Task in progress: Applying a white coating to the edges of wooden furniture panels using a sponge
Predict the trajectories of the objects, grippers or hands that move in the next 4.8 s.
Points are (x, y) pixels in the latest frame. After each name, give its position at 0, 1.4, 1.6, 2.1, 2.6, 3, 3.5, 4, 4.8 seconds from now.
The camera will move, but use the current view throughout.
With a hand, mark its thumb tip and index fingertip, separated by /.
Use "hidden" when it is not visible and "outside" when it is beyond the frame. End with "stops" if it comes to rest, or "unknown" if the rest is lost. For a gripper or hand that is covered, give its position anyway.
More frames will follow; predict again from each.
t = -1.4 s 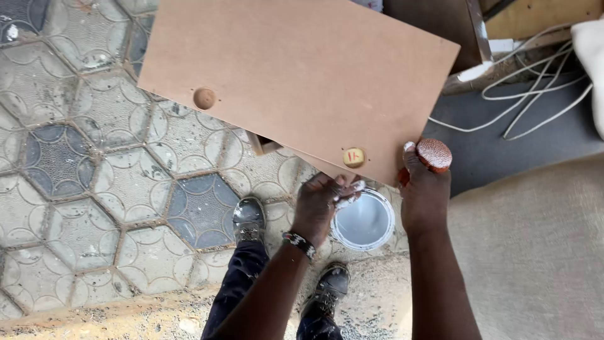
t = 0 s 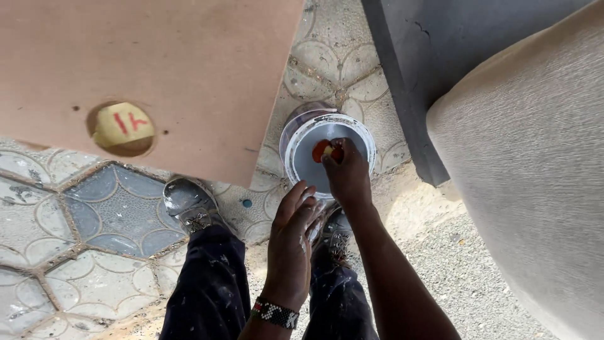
orange cloth-wrapped sponge: (327, 151) (312, 162) (311, 158) (328, 163) (387, 193) (396, 201) (333, 214) (373, 47) (371, 3)
wooden panel with two hinge holes: (123, 57) (123, 57) (123, 57) (123, 57) (123, 57) (12, 13) outside outside outside
left hand: (308, 207)/(309, 183) (281, 199)/(285, 186) (278, 203)/(284, 190) (248, 191)/(277, 175) (267, 230)/(288, 281) (363, 81)/outside outside (303, 7)/outside (300, 18)/outside
right hand: (326, 159)/(333, 145) (325, 153)/(315, 160) (328, 151)/(315, 153) (347, 167)/(333, 153) (407, 215)/(384, 169) (419, 222)/(402, 179) (328, 225)/(337, 208) (384, 38)/(353, 31) outside/(367, 7)

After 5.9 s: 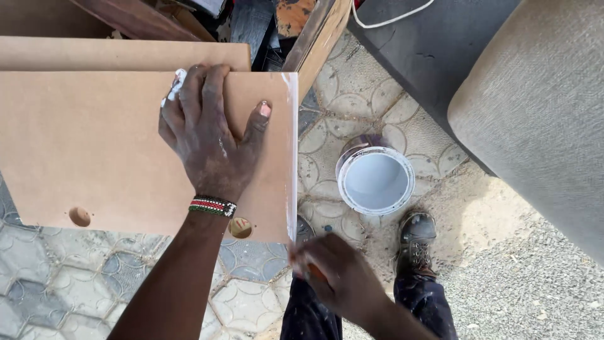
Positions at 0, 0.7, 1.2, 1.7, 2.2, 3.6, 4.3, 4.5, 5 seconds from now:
orange cloth-wrapped sponge: (310, 267) (318, 220) (307, 180) (346, 158) (297, 152) (332, 133) (381, 172) (382, 165) (381, 183)
wooden panel with two hinge holes: (146, 154) (154, 159) (152, 156) (149, 155) (143, 143) (156, 155) (246, 162) stops
left hand: (271, 103)/(225, 69) (277, 108)/(227, 68) (283, 120)/(231, 77) (259, 114)/(237, 79) (251, 103)/(237, 71) (286, 125)/(241, 89) (377, 246)/(368, 232) (376, 231)/(368, 221) (358, 225)/(360, 218)
right hand: (299, 270)/(301, 269) (317, 218)/(314, 207) (307, 167)/(302, 179) (343, 163)/(350, 150) (314, 167)/(301, 153) (320, 132)/(333, 127) (382, 180)/(377, 172) (379, 164)/(383, 164) (393, 178)/(388, 179)

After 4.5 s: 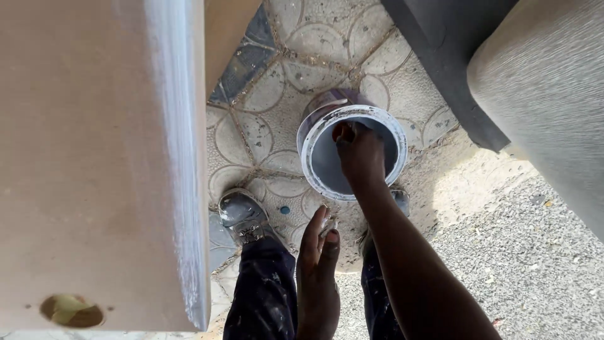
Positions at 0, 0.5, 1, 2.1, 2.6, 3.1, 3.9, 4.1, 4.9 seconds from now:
orange cloth-wrapped sponge: (343, 133) (342, 158) (328, 166) (328, 175) (237, 209) (234, 280) (187, 3) (225, 307) (213, 218)
wooden panel with two hinge holes: (61, 142) (61, 142) (61, 142) (61, 142) outside outside outside outside outside
left hand: (332, 234)/(324, 211) (309, 224)/(313, 207) (308, 223)/(314, 205) (293, 238)/(318, 258) (5, 76)/outside outside outside outside (1, 74)/outside
right hand: (340, 132)/(345, 132) (357, 152)/(351, 153) (341, 151)/(342, 160) (343, 169)/(327, 161) (237, 224)/(235, 199) (218, 283)/(217, 261) outside/(202, 1) (226, 319)/(225, 303) (204, 212)/(211, 241)

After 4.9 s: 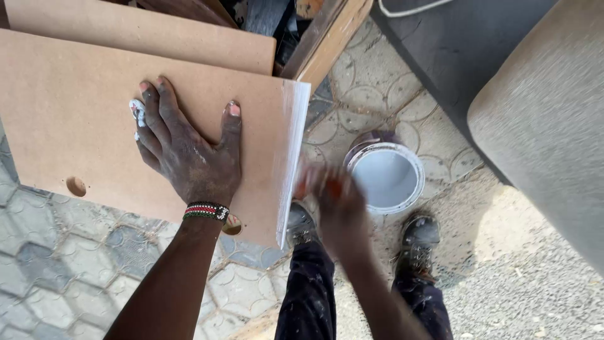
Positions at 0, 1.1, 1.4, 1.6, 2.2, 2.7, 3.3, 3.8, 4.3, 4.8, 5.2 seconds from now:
orange cloth-wrapped sponge: (314, 181) (281, 203) (300, 144) (355, 61) (298, 235) (303, 209) (292, 221) (349, 40) (304, 233) (269, 221) (323, 52)
wooden panel with two hinge holes: (146, 134) (146, 147) (145, 144) (150, 144) (153, 132) (149, 134) (150, 123) (147, 122) (154, 120) stops
left hand: (237, 107)/(162, 83) (236, 106)/(158, 88) (236, 105)/(157, 86) (240, 109)/(164, 89) (238, 104)/(166, 85) (238, 107)/(167, 85) (235, 104)/(173, 79) (235, 104)/(173, 75) (236, 98)/(175, 70) stops
right hand: (312, 177)/(310, 194) (273, 204)/(281, 196) (297, 145)/(289, 133) (357, 68)/(362, 67) (299, 230)/(295, 246) (307, 205)/(295, 208) (291, 209)/(278, 205) (359, 38)/(352, 26) (300, 240)/(304, 232) (268, 231)/(273, 217) (315, 49)/(321, 38)

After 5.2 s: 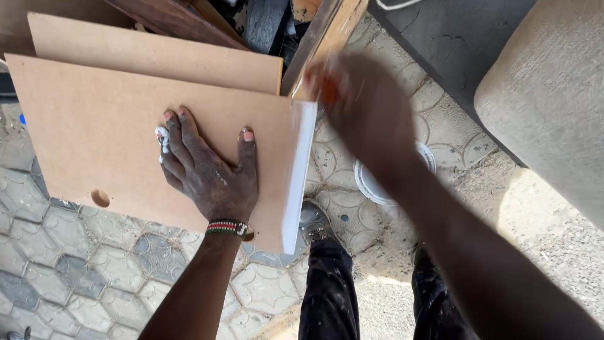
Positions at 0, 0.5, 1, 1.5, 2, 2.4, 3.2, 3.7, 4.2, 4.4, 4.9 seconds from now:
orange cloth-wrapped sponge: (323, 83) (316, 255) (337, 111) (352, 76) (351, 159) (316, 219) (338, 50) (363, 84) (324, 248) (353, 105) (316, 229)
wooden panel with two hinge holes: (165, 154) (163, 156) (166, 159) (165, 157) (169, 158) (171, 153) (173, 149) (178, 147) (174, 143) (173, 143) (183, 145)
right hand: (314, 83)/(319, 68) (313, 257)/(319, 263) (343, 112)/(343, 101) (358, 72)/(359, 75) (356, 169)/(355, 149) (311, 217)/(310, 227) (333, 42)/(338, 29) (367, 84)/(364, 73) (314, 250)/(320, 248) (366, 108)/(355, 85) (312, 226)/(303, 226)

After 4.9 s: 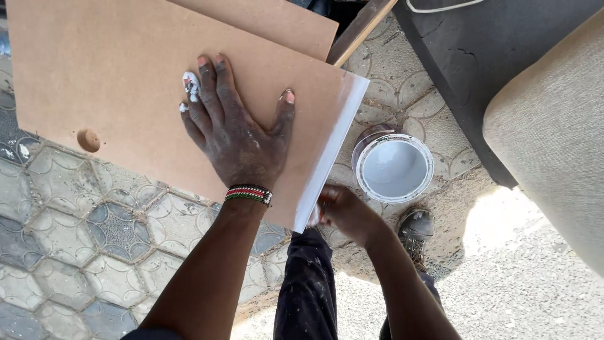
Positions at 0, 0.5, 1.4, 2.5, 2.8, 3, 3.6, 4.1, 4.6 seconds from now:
orange cloth-wrapped sponge: (316, 211) (320, 290) (332, 162) (387, 152) (384, 158) (383, 162) (380, 161) (381, 153) (381, 146)
wooden panel with two hinge holes: (179, 102) (213, 110) (247, 143) (280, 138) stops
left hand: (289, 95)/(220, 62) (216, 164)/(176, 178) (293, 210)/(321, 193) (372, 182)/(360, 173) (363, 182)/(355, 171) (358, 182)/(352, 169) (354, 179)/(349, 170) stops
right hand: (312, 207)/(303, 205) (320, 268)/(325, 282) (341, 147)/(345, 94) (383, 155)/(387, 158) (392, 156)/(392, 159) (392, 159)/(391, 162) (383, 162)/(385, 164) (380, 158)/(379, 161) (389, 142)/(383, 152)

